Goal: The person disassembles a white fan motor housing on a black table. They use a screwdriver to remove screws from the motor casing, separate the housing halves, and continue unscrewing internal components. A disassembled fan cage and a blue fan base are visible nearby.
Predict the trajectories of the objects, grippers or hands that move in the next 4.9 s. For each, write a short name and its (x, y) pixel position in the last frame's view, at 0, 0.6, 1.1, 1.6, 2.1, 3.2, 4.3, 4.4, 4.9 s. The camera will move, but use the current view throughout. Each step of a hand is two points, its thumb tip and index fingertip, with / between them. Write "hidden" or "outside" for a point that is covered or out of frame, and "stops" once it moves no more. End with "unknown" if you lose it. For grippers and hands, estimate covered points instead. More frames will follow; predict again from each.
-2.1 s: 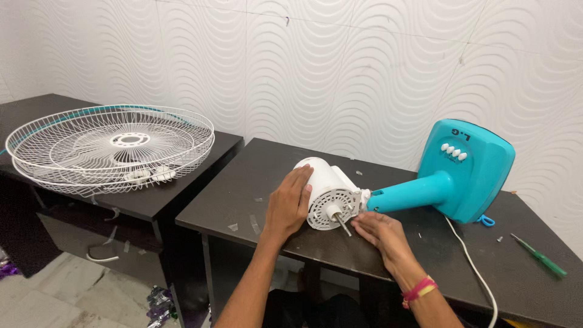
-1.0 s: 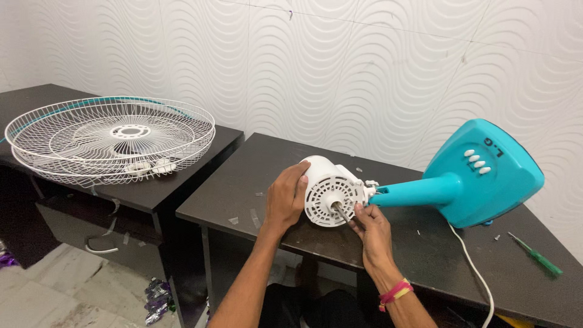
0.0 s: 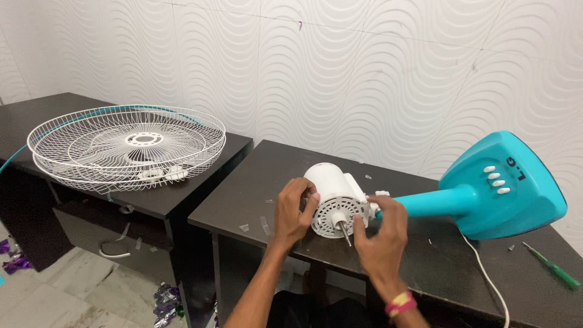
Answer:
left hand: (316, 195)/(313, 196) (313, 181)/(322, 168) (315, 184)/(326, 170) (314, 187)/(322, 168) (316, 199)/(325, 167) (323, 190)/(324, 172) (319, 182)/(304, 171) (318, 182)/(305, 170) (316, 181)/(308, 175)
right hand: (355, 214)/(370, 199) (329, 209)/(318, 192) (340, 211)/(326, 198) (339, 211)/(324, 197) (330, 208)/(320, 194) (349, 220)/(318, 200) (365, 263)/(317, 194) (370, 260)/(320, 196) (339, 241)/(337, 193)

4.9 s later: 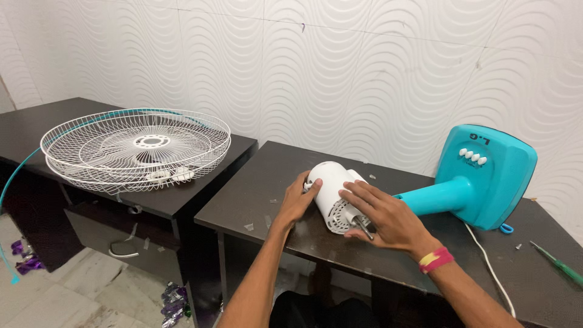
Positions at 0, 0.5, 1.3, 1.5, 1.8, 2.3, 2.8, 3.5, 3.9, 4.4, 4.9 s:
teal table fan body with white motor housing: (417, 201) (436, 189) (408, 194) (414, 194) (414, 192) (403, 192) (402, 191) (403, 191) (428, 189) (419, 188) (437, 188)
left hand: (321, 180)/(312, 175) (322, 187)/(316, 184) (377, 200)/(336, 157) (376, 202)/(338, 159) (374, 199)/(335, 160) (370, 195)/(330, 160) (370, 194)/(332, 163) (369, 195)/(332, 155) (368, 192)/(330, 154) (363, 188)/(329, 155) (364, 195)/(331, 156)
right hand: (344, 239)/(342, 191) (358, 159)/(348, 159) (342, 172)/(339, 157) (371, 194)/(339, 158) (321, 150)/(338, 156) (313, 149)/(339, 160) (322, 153)/(338, 160) (335, 117)/(334, 141) (352, 193)/(367, 143) (343, 196)/(356, 154) (365, 178)/(381, 129)

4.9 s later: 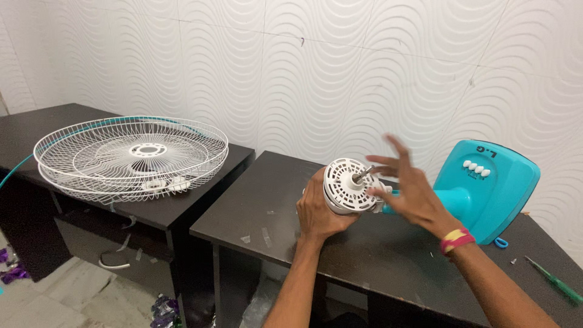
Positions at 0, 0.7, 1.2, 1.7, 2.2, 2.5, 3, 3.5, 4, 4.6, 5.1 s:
teal table fan body with white motor housing: (439, 202) (413, 203) (411, 202) (433, 200) (438, 201) (443, 194) (451, 199) (446, 199) (438, 200) stops
left hand: (365, 208)/(331, 167) (355, 217)/(321, 168) (343, 223)/(305, 173) (349, 220)/(323, 175) (348, 223)/(328, 181) (350, 228)/(336, 182) (344, 232)/(336, 182) (339, 227)/(333, 184) (314, 187)/(334, 195) stops
right hand: (367, 191)/(383, 141) (354, 171)/(355, 165) (355, 168)/(354, 167) (378, 155)/(370, 161) (378, 152)/(369, 156) (381, 146)/(371, 154) (390, 149)/(379, 156) (383, 151)/(374, 157) (377, 154)/(366, 159) stops

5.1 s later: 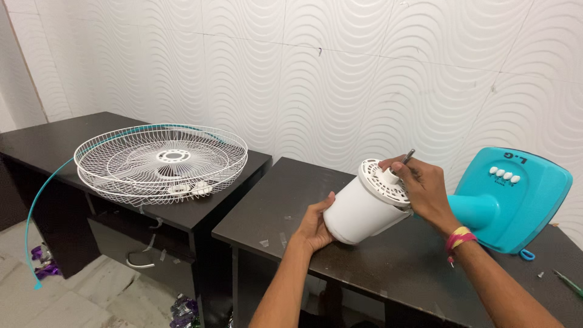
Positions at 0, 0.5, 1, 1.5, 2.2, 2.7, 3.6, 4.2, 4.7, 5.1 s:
teal table fan body with white motor housing: (457, 209) (454, 210) (446, 211) (439, 220) (432, 229) stops
left hand: (331, 191)/(348, 202) (329, 192)/(344, 203) (325, 191)/(343, 199) (327, 195)/(334, 189) (312, 188)/(314, 193) (305, 204)/(313, 197) (315, 201)/(316, 189) (316, 198)/(318, 189) (318, 198)/(322, 188) (325, 199)/(319, 189)
right hand: (393, 162)/(384, 167) (390, 166)/(381, 168) (366, 218)/(381, 163) (357, 244)/(383, 189) (344, 267)/(368, 218) (347, 262)/(369, 208) (347, 258)/(368, 205) stops

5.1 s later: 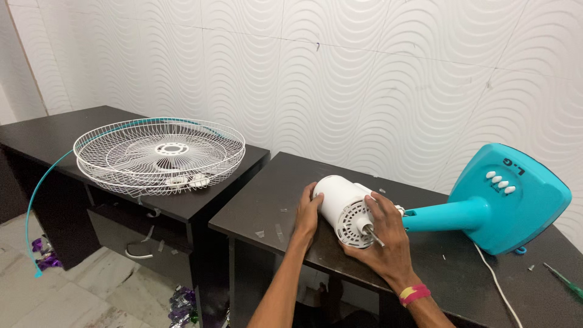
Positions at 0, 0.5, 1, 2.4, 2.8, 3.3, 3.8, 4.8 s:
left hand: (322, 193)/(316, 183) (326, 192)/(305, 193) (313, 188)/(319, 195) (312, 189)/(321, 187) (315, 192)/(316, 183) (315, 198)/(318, 189) (314, 199)/(316, 187) (307, 190)/(313, 185)
right hand: (342, 247)/(365, 198) (341, 248)/(364, 200) (341, 250)/(367, 204) (340, 255)/(367, 216) (341, 255)/(368, 220) (341, 255)/(368, 220) (338, 257)/(364, 219) (337, 259)/(357, 209)

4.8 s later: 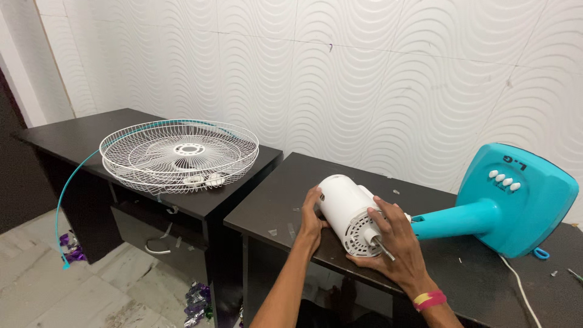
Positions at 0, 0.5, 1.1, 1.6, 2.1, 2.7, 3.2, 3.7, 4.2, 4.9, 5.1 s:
left hand: (318, 191)/(324, 186) (342, 196)/(319, 182) (342, 195)/(320, 179) (355, 209)/(343, 185) (350, 200)/(338, 181) (331, 190)/(317, 178) (319, 189)/(307, 188) (354, 203)/(339, 182) (351, 204)/(353, 186) (338, 226)/(348, 189) (334, 224)/(351, 191)

